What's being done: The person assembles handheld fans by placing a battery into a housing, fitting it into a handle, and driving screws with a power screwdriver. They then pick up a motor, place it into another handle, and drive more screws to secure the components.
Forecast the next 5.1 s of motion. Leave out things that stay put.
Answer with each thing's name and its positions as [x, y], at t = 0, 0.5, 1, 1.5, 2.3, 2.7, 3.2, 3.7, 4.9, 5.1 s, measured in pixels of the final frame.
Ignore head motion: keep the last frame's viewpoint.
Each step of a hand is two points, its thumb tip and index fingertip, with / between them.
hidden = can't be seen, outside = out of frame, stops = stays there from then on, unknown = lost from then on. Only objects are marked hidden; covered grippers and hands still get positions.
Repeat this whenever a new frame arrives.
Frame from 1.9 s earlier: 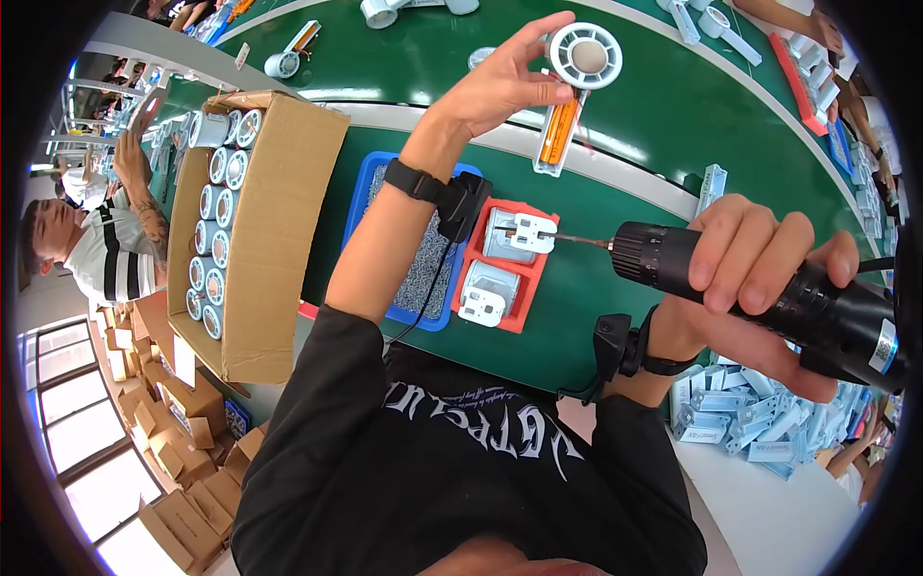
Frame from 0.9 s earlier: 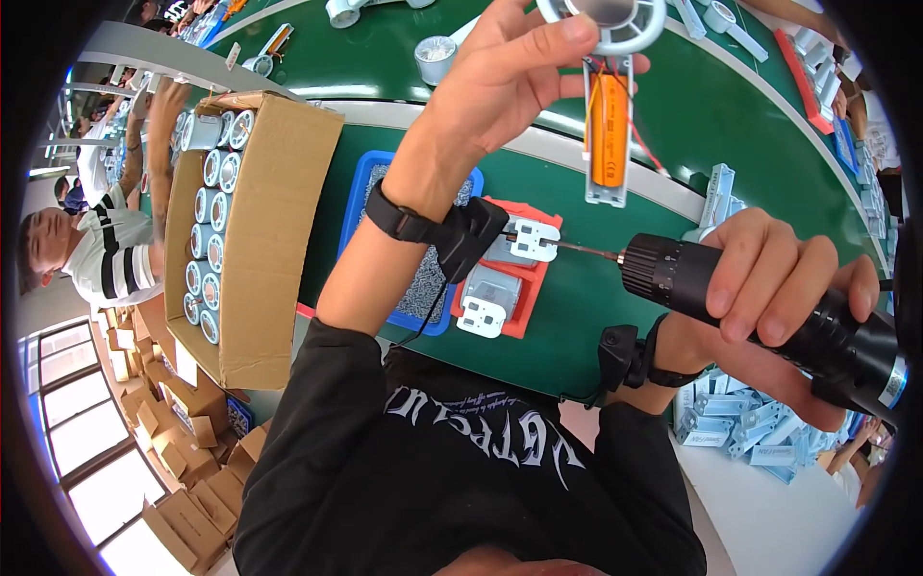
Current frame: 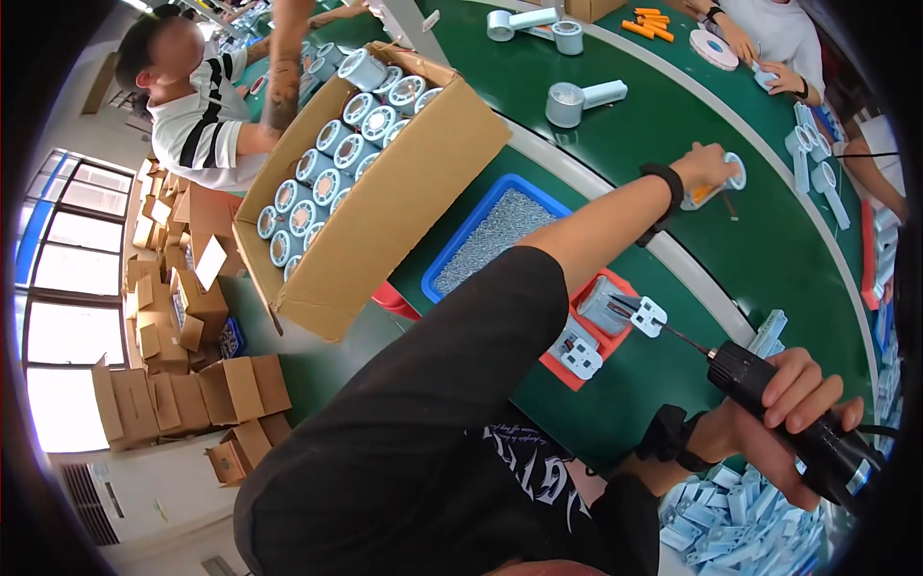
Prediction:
black power screwdriver: [786, 413] [795, 422] [793, 420] [783, 419] [785, 421] [792, 421] [787, 432] [777, 441] [763, 448] [744, 433]
light blue fan with orange battery: [717, 180] [686, 162] [663, 144] [663, 144] [664, 122] [701, 122] [675, 143] [633, 122] hidden hidden
left hand: [731, 165]/[716, 160] [697, 153]/[680, 124] [531, 296]/[538, 275] [602, 209]/[598, 180] [631, 138]/[612, 117] [672, 136]/[655, 106] [638, 184]/[624, 155] [534, 301]/[540, 296] [568, 302]/[576, 295] [592, 299]/[604, 295]
right hand: [783, 519]/[848, 410] [789, 522]/[847, 411] [784, 529]/[840, 410] [778, 529]/[843, 413] [770, 534]/[836, 413] [773, 533]/[840, 413] [779, 533]/[845, 420] [764, 545]/[834, 425] outside/[826, 456] outside/[798, 446]

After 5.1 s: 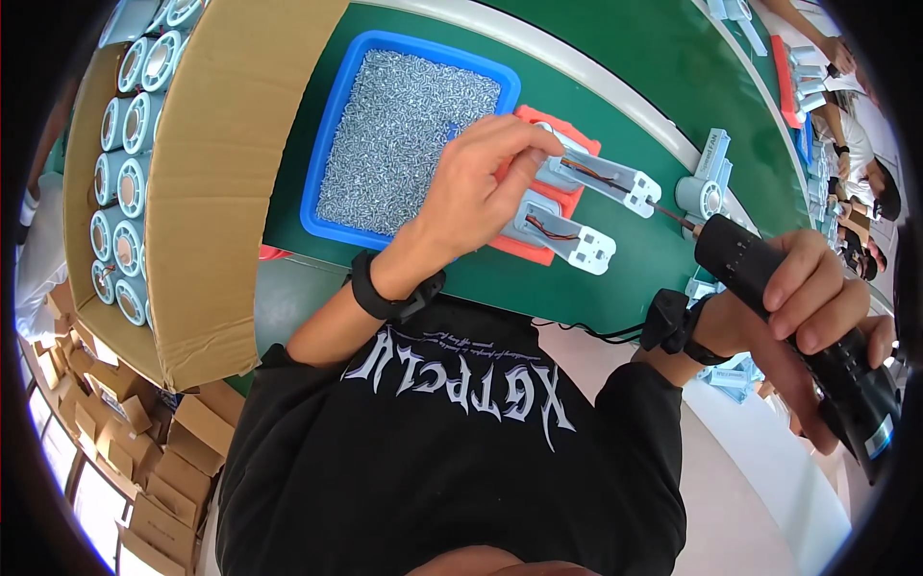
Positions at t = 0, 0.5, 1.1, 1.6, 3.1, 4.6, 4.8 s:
black power screwdriver: [793, 317] [778, 261] [764, 282] [751, 256] [808, 282] hidden [702, 206]
pair of light blue fan bodies: [574, 204] [574, 204] [574, 204] [574, 204] [574, 204] [574, 204] [558, 186]
left hand: [531, 157]/[548, 149] [551, 145]/[559, 134] [557, 148]/[562, 137] [556, 149]/[564, 141] [553, 172]/[577, 146] [533, 183]/[547, 136] [524, 224]/[558, 186]
right hand: [799, 471]/[862, 362] [826, 421]/[869, 350] [815, 435]/[852, 381] [812, 386]/[857, 357] [861, 426]/[866, 362] unknown

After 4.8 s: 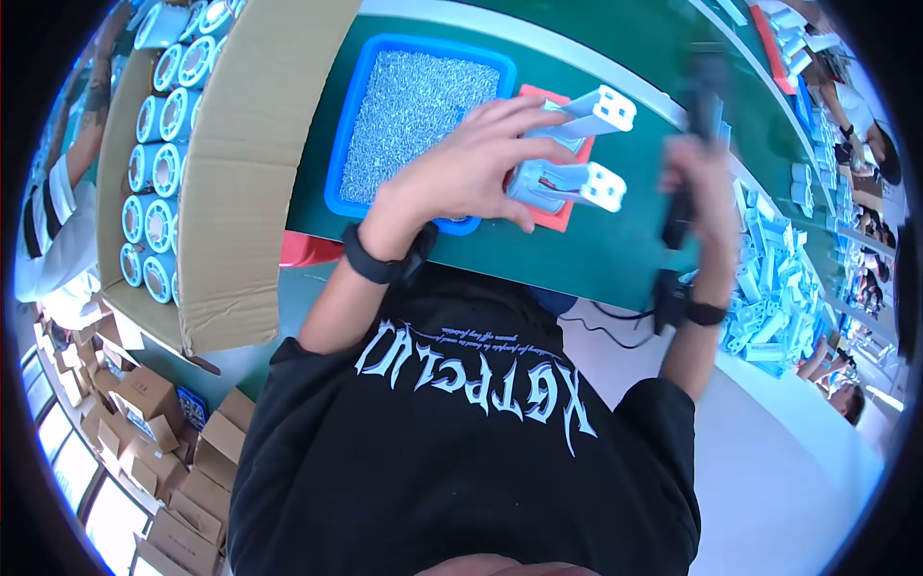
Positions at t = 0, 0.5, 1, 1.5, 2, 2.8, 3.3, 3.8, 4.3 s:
black power screwdriver: [695, 144] [584, 167] [566, 178] [566, 176] [630, 162] [651, 172] stops
pair of light blue fan bodies: [562, 151] [768, 2] outside outside outside hidden hidden hidden hidden
red foam fixture: [548, 161] [548, 161] [548, 161] [548, 161] [568, 238] [539, 186] stops
light blue fan body: [709, 153] [709, 153] [709, 153] [709, 153] [709, 153] [729, 147] [545, 122] [553, 46] [605, 112]
light blue fan body: [723, 191] [723, 191] [723, 191] [723, 191] [723, 191] [757, 159] [594, 189] [649, 189] [548, 198]
right hand: [691, 147]/[692, 138] [568, 175]/[582, 156] [565, 183]/[571, 164] [569, 183]/[582, 167] [618, 163]/[644, 154] [688, 181]/[743, 148] [569, 226]/[631, 152] [629, 215]/[633, 149] [519, 195]/[566, 166]

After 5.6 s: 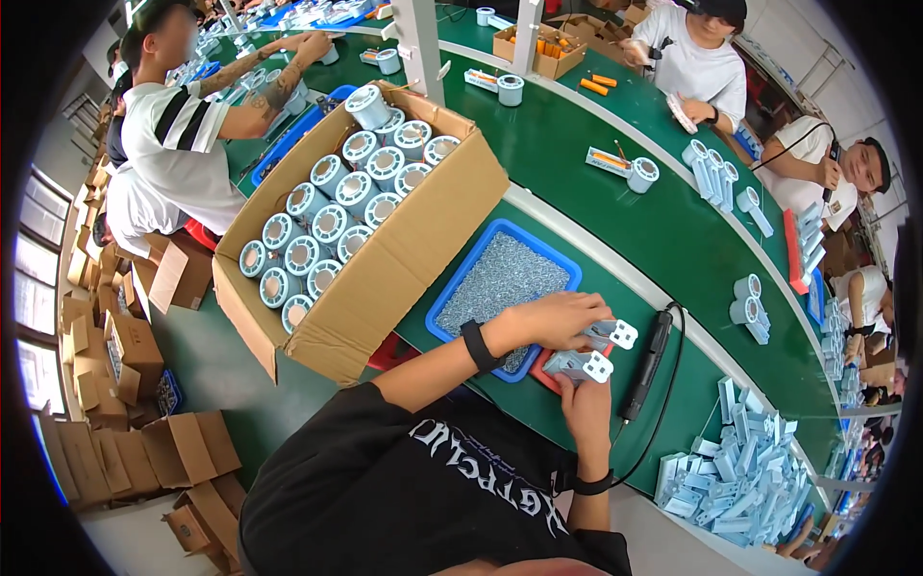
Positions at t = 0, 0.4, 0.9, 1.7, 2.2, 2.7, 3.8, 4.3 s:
black power screwdriver: [648, 363] [648, 363] [648, 363] [648, 363] [648, 363] [648, 363] [649, 352] [770, 471]
light blue handle cover: hidden hidden hidden [612, 414] [667, 399] [658, 384] hidden hidden
left hand: [587, 344]/[608, 320] [590, 342]/[612, 319] [587, 342]/[610, 319] [573, 381]/[594, 354] [557, 377]/[587, 358] [507, 336]/[512, 331] [527, 328]/[529, 323] [559, 353]/[568, 346]
right hand: [560, 376]/[575, 357] [733, 431]/[750, 432] [720, 431]/[733, 428] [601, 407]/[631, 393] [677, 404]/[679, 372] [652, 390]/[664, 363] [636, 369]/[659, 369] [803, 509]/[822, 481]

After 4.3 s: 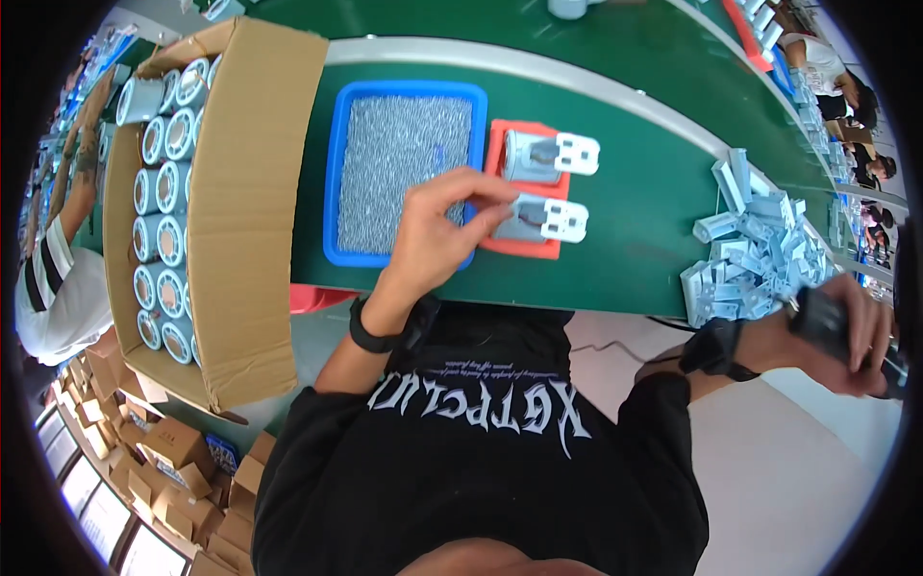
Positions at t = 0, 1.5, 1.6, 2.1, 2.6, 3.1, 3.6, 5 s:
black power screwdriver: [839, 334] [776, 280] [745, 270] [707, 282] [697, 284] [678, 242] [777, 269] [698, 275]
left hand: [500, 213]/[507, 200] [530, 231]/[544, 223] [518, 228]/[530, 217] [449, 232]/[451, 220] [515, 225]/[525, 216] [520, 222]/[526, 212] [522, 228]/[528, 219] [455, 229]/[458, 216]
right hand: [872, 378]/[887, 341] [837, 411]/[859, 323] [818, 423]/[856, 327] [769, 427]/[816, 344] [771, 438]/[802, 361] [774, 346]/[807, 293] [858, 383]/[852, 332] [764, 422]/[804, 356]

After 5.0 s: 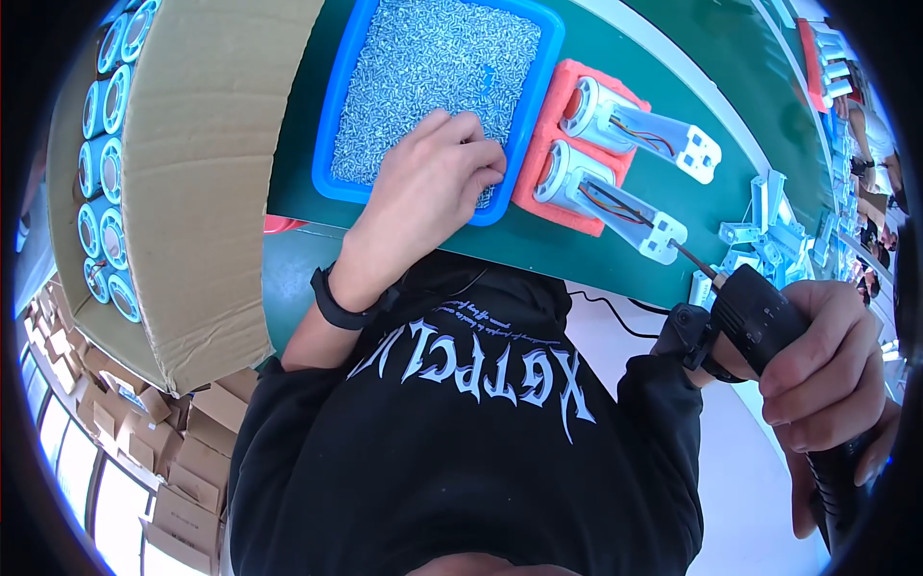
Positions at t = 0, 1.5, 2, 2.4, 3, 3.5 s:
black power screwdriver: [796, 372] [819, 357] [817, 366] [809, 374] [781, 381] [775, 387]
light blue fan body: [603, 197] [615, 195] [615, 205] [616, 211] [613, 228] [613, 228]
left hand: [488, 169]/[495, 156] [564, 178]/[578, 171] [576, 199]/[589, 196] [580, 210]/[595, 198] [489, 150]/[492, 140] [570, 178]/[583, 169]
right hand: [775, 493]/[829, 470] [816, 489]/[835, 432] [824, 490]/[843, 437] [817, 498]/[837, 454] [774, 488]/[817, 474] [772, 503]/[809, 493]

